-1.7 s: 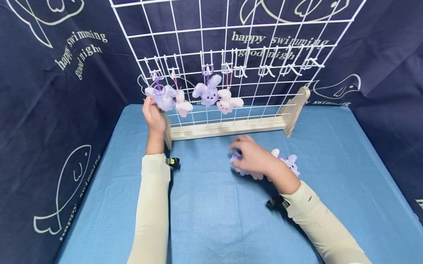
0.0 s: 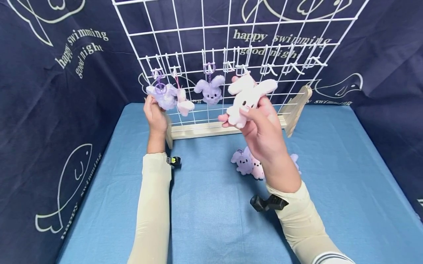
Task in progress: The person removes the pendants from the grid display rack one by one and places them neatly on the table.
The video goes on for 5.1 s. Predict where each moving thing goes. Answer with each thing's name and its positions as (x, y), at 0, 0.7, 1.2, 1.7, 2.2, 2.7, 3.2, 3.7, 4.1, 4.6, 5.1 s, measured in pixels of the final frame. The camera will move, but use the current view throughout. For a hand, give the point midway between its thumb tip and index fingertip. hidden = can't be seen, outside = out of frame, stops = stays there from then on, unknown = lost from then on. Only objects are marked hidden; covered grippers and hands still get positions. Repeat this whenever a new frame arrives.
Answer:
pink plush bunny pendant: (247, 100) (249, 106) (250, 110) (248, 114) (242, 117) (242, 120) (240, 124) (234, 132) (232, 139) (228, 149) (226, 152)
right hand: (245, 95) (247, 104) (250, 107) (245, 114) (241, 115) (240, 120) (238, 123) (237, 132) (235, 137) (230, 143) (228, 145)

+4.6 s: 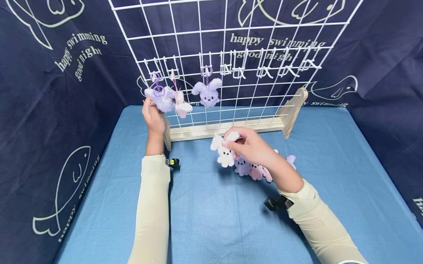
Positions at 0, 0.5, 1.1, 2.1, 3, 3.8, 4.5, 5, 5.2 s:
pink plush bunny pendant: (225, 150) (224, 153) (225, 159) (226, 161) stops
purple plush bunny pendant: (208, 94) (208, 94) (208, 94) (208, 94) (208, 94) (208, 94) (208, 94) (217, 105) (217, 105)
right hand: (228, 144) (226, 146) (223, 150) (226, 154) (229, 147) (229, 117) (225, 104) stops

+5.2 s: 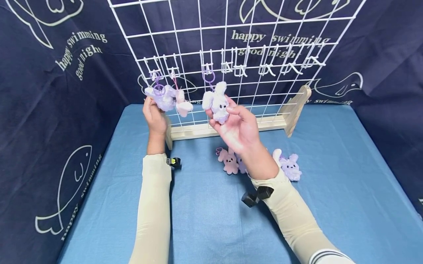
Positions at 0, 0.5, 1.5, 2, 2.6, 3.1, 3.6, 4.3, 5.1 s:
purple plush bunny pendant: (218, 104) (220, 107) (225, 112) (226, 117) (225, 123) (225, 125) (223, 127) (222, 132) (216, 136)
right hand: (226, 101) (229, 103) (226, 110) (225, 117) (216, 119) (218, 120) (215, 123) (216, 125) (219, 125)

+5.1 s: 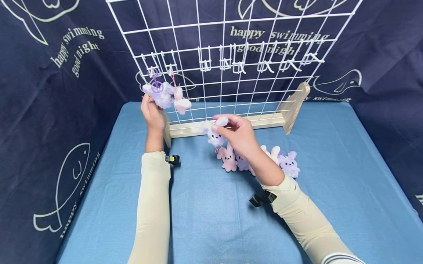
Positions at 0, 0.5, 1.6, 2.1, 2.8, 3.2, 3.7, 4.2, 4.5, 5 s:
purple plush bunny pendant: (215, 133) (212, 141) (217, 158) (218, 158) (220, 161) stops
pink plush bunny pendant: (181, 102) (181, 102) (181, 102) (181, 102) (181, 102) (181, 102) (165, 108) (178, 113) (179, 117) (182, 121)
right hand: (218, 123) (216, 129) (217, 148) (220, 144) (209, 122) (195, 114) (186, 112) (179, 117) (177, 122) (182, 126)

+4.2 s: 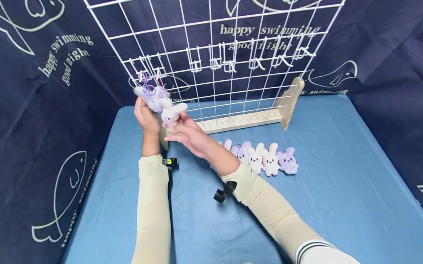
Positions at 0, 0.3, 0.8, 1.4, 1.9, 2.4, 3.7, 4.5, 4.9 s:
pink plush bunny pendant: (172, 115) (173, 120) (175, 123) (183, 121) (188, 123) (191, 133) (197, 147) (199, 157) (201, 157)
right hand: (172, 120) (170, 124) (174, 129) (183, 124) (191, 123) (198, 122) (201, 141) (202, 151) (204, 153)

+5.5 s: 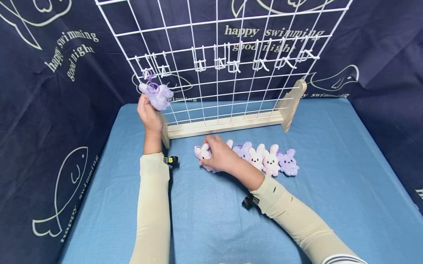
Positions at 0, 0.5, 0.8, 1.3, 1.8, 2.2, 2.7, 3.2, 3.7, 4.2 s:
purple plush bunny pendant: (158, 96) (158, 96) (158, 96) (158, 96) (167, 97) (168, 104) (168, 108) (165, 112) (180, 116) (185, 121)
left hand: (155, 99) (154, 99) (156, 101) (158, 101) (161, 102) (162, 105) (160, 103) (159, 101) stops
right hand: (206, 154) (204, 147) (202, 143) (181, 124) (176, 111) (175, 107) (176, 110) (177, 115) (181, 115) (186, 118)

